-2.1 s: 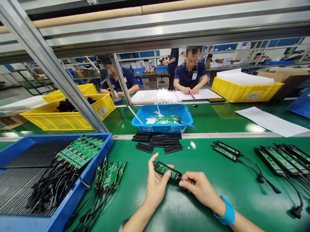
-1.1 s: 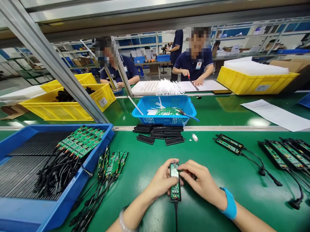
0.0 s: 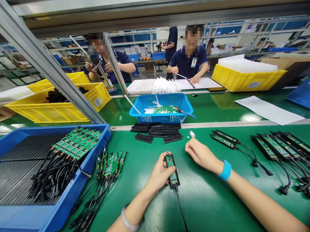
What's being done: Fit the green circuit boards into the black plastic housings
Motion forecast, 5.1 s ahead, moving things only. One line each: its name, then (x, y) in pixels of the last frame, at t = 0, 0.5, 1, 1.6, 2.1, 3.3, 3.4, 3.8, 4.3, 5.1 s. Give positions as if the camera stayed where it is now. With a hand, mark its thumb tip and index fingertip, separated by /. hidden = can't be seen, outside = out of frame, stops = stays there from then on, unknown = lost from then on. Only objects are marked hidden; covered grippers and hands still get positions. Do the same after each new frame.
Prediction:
green circuit board in black housing with cable: (171, 170) (175, 164) (220, 146) stops
green circuit board with cable: hidden hidden hidden (104, 173) (175, 169) (171, 162) (171, 162) (170, 166) (165, 161) (168, 162)
black plastic housing: (143, 138) (143, 138) (143, 138) (143, 138) (143, 139) (173, 159) (173, 160) (172, 165) (167, 162) (169, 163)
left hand: (177, 166)/(172, 154) (177, 163)/(170, 152) (183, 170)/(178, 157) (107, 183)/(110, 176) (143, 149)/(148, 142) (167, 158)/(164, 144) (170, 159)/(164, 145) (177, 163)/(166, 149) (169, 157)/(157, 146) (170, 160)/(156, 147)
right hand: (187, 147)/(187, 151) (180, 164)/(178, 154) (226, 151)/(220, 148) (178, 181)/(171, 173) (180, 163)/(178, 171) (183, 170)/(177, 160) (182, 170)/(176, 160) (177, 170)/(169, 162) (178, 173)/(181, 172) (180, 165)/(174, 166)

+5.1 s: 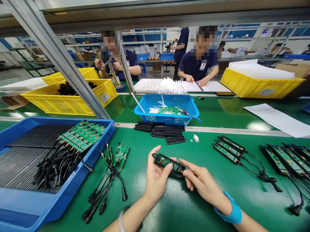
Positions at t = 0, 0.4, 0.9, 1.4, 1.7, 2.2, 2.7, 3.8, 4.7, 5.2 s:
green circuit board with cable: (170, 165) (169, 164) (176, 188) (175, 189) (172, 178) (174, 171) (208, 159) (222, 158) stops
black plastic housing: (170, 166) (169, 165) (176, 189) (175, 190) (173, 179) (174, 172) (208, 159) (222, 159) stops
green circuit board with cable: hidden hidden hidden hidden hidden hidden hidden (136, 155) (182, 158) (176, 158)
black plastic housing: hidden hidden hidden hidden hidden hidden hidden hidden (153, 138) (171, 156)
left hand: (172, 163)/(159, 147) (170, 162)/(159, 147) (177, 184)/(180, 162) (176, 185)/(179, 162) (177, 173)/(174, 160) (170, 158)/(168, 157) (179, 168)/(173, 154) (132, 165)/(132, 170) (147, 142)/(148, 142) (173, 161)/(168, 146)
right hand: (182, 169)/(175, 169) (181, 172)/(185, 183) (180, 177)/(174, 174) (179, 178)/(176, 179) (187, 155)/(187, 160) (182, 159)/(182, 158) (215, 165)/(207, 153) (170, 183)/(163, 176) (189, 163)/(184, 160) (186, 166)/(182, 157)

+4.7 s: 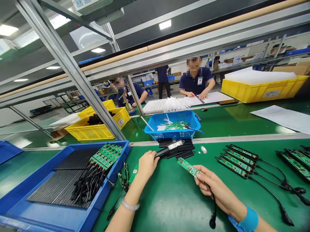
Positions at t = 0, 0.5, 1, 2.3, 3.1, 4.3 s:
green circuit board with cable: (189, 168) (184, 170) (182, 171) (179, 173) (179, 181) (185, 189)
black plastic housing: (162, 153) (179, 168) (182, 172) (179, 174) (180, 182) (186, 189)
left hand: (158, 157)/(158, 157) (181, 172)/(176, 159) (178, 171)/(173, 158) (180, 171)/(169, 158) (181, 178)/(176, 161) (186, 185)/(184, 169)
right hand: (195, 172)/(192, 171) (194, 176)/(190, 168) (194, 179)/(189, 171) (188, 186)/(196, 199) (186, 189)/(190, 190) (201, 155)/(201, 159)

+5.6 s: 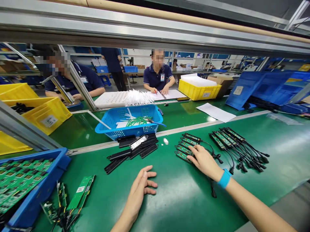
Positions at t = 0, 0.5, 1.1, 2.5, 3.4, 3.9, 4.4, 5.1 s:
green circuit board with cable: hidden hidden hidden hidden hidden hidden (51, 212) (145, 173)
left hand: (147, 170)/(152, 167) (149, 170)/(153, 168) (152, 172)/(155, 169) (157, 178)/(157, 173) (156, 181)/(158, 176) (160, 187)/(160, 180) outside/(61, 223) (117, 171)/(119, 159)
right hand: (189, 156)/(188, 148) (189, 155)/(187, 150) (191, 155)/(190, 147) (194, 141)/(192, 134) (216, 143)/(216, 135) unknown

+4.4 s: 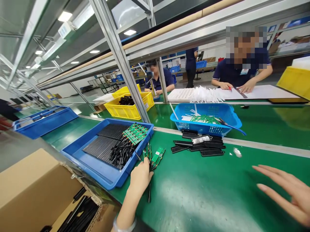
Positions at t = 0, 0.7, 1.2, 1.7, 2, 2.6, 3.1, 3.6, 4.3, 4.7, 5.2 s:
green circuit board with cable: (147, 155) (208, 168) (218, 163) (212, 166) (210, 169) (208, 168) (210, 168) (207, 174) (208, 172) (205, 170) (202, 165)
black plastic housing: hidden (183, 146) (193, 142) (203, 165) (208, 169) (208, 168) (210, 168) (207, 174) (208, 172) (206, 170) (202, 166)
left hand: (150, 170)/(150, 163) (182, 153)/(184, 144) (192, 148)/(191, 144) (209, 169)/(204, 161) (203, 163)/(200, 155) (205, 166)/(201, 154) (206, 166)/(200, 151) (213, 171)/(198, 154) (205, 162)/(201, 160) (212, 169)/(200, 158) (205, 162)/(194, 151)
right hand: (252, 187)/(244, 169) (216, 172)/(215, 180) (227, 174)/(218, 167) (224, 181)/(218, 168) (223, 182)/(219, 172) (222, 182)/(219, 173) (222, 181)/(219, 172) (213, 178)/(206, 180) (213, 176)/(205, 176) (211, 174)/(204, 177) (212, 178)/(218, 190)

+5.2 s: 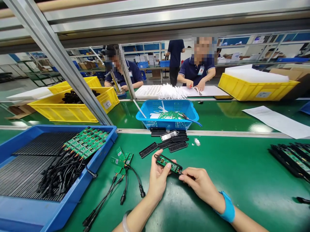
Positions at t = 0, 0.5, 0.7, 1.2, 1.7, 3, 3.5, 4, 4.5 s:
green circuit board with cable: (169, 165) (169, 165) (170, 166) (176, 186) (178, 189) (172, 177) (173, 177) (173, 176) (186, 169)
black plastic housing: (169, 166) (169, 166) (170, 166) (176, 186) (178, 190) (173, 178) (174, 177) (174, 176) (187, 169)
left hand: (171, 162)/(161, 151) (171, 164)/(162, 152) (171, 163)/(162, 152) (180, 184)/(184, 167) (181, 185)/(186, 174) (177, 170)/(175, 161) (177, 169)/(174, 161) (173, 163)/(173, 161) (178, 173)/(177, 163)
right hand: (179, 175)/(184, 185) (181, 171)/(177, 173) (181, 172)/(184, 181) (182, 176)/(176, 172) (181, 177)/(178, 177) (196, 145)/(196, 150) (192, 143)/(193, 143) (200, 142)/(199, 146) (191, 175)/(186, 160)

